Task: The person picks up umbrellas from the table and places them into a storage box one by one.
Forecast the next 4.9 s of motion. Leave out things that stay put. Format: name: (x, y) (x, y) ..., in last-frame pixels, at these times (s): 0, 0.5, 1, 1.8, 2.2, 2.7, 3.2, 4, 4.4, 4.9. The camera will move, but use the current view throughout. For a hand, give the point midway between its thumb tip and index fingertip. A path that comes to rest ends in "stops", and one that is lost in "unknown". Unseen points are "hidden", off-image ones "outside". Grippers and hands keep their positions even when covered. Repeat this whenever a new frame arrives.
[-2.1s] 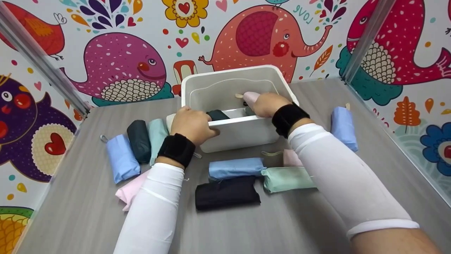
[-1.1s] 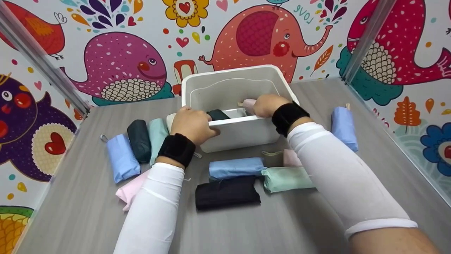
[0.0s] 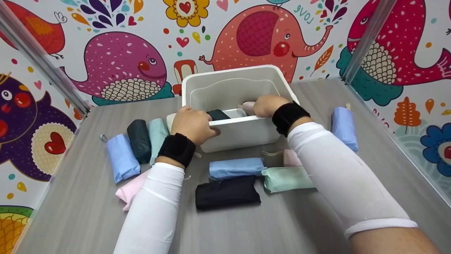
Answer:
pale pink folded umbrella: (249, 107) (249, 109) (234, 112) stops
right hand: (251, 113) (256, 115) (259, 116) (257, 108) (267, 92) (301, 82) (324, 97) (334, 120) (334, 130) (335, 134)

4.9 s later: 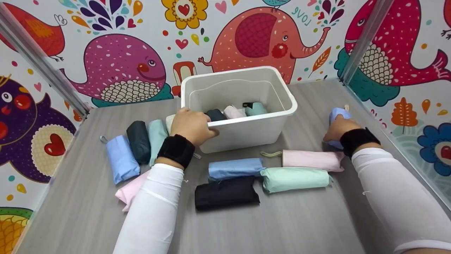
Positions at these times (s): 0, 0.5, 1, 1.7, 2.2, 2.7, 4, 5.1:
light blue folded umbrella: (339, 126) (338, 126) (337, 126) (336, 125) (331, 118) (328, 94) (274, 61) (226, 83)
right hand: (333, 134) (333, 133) (331, 133) (332, 130) (330, 123) (327, 96) (277, 69) (235, 89)

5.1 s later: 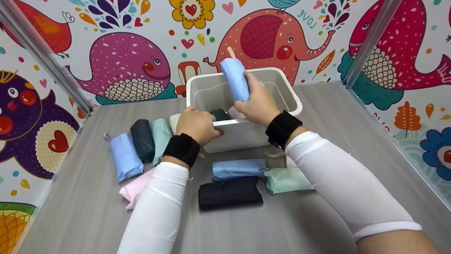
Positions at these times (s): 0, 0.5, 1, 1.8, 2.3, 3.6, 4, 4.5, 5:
light blue folded umbrella: (237, 83) (232, 87) (230, 92) (221, 101) (217, 111) (216, 113) (210, 113) stops
right hand: (240, 89) (236, 94) (234, 99) (226, 105) (223, 114) (225, 118) (226, 118) (225, 117) (225, 114)

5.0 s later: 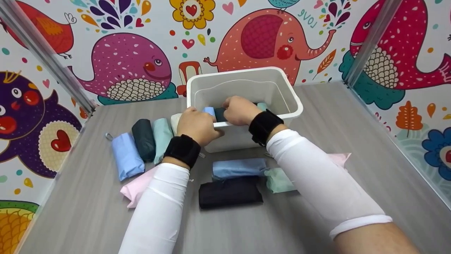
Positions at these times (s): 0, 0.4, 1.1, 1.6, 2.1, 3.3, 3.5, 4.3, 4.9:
pink folded umbrella with strap: (340, 159) (340, 159) (340, 159) (340, 159) (340, 159) (340, 159) (340, 159) (340, 159) (314, 161)
right hand: (225, 114) (226, 105) (269, 102) (284, 108) (290, 110) (308, 145) (310, 152) (312, 163) (315, 165)

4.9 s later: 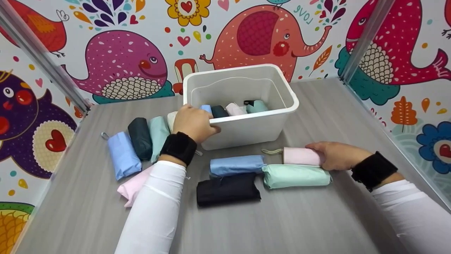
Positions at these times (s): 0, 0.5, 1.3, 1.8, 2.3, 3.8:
pink folded umbrella with strap: (311, 157) (312, 156) (312, 154) (312, 153) (313, 153) (296, 140)
right hand: (312, 161) (313, 160) (311, 156) (312, 156) (312, 155) (295, 144)

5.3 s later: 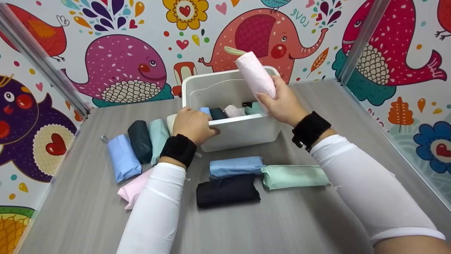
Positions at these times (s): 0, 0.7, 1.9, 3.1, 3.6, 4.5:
pink folded umbrella with strap: (258, 78) (260, 76) (260, 87) (259, 93) (254, 105) (253, 105)
right hand: (261, 89) (265, 84) (266, 98) (264, 103) (257, 112) (258, 111)

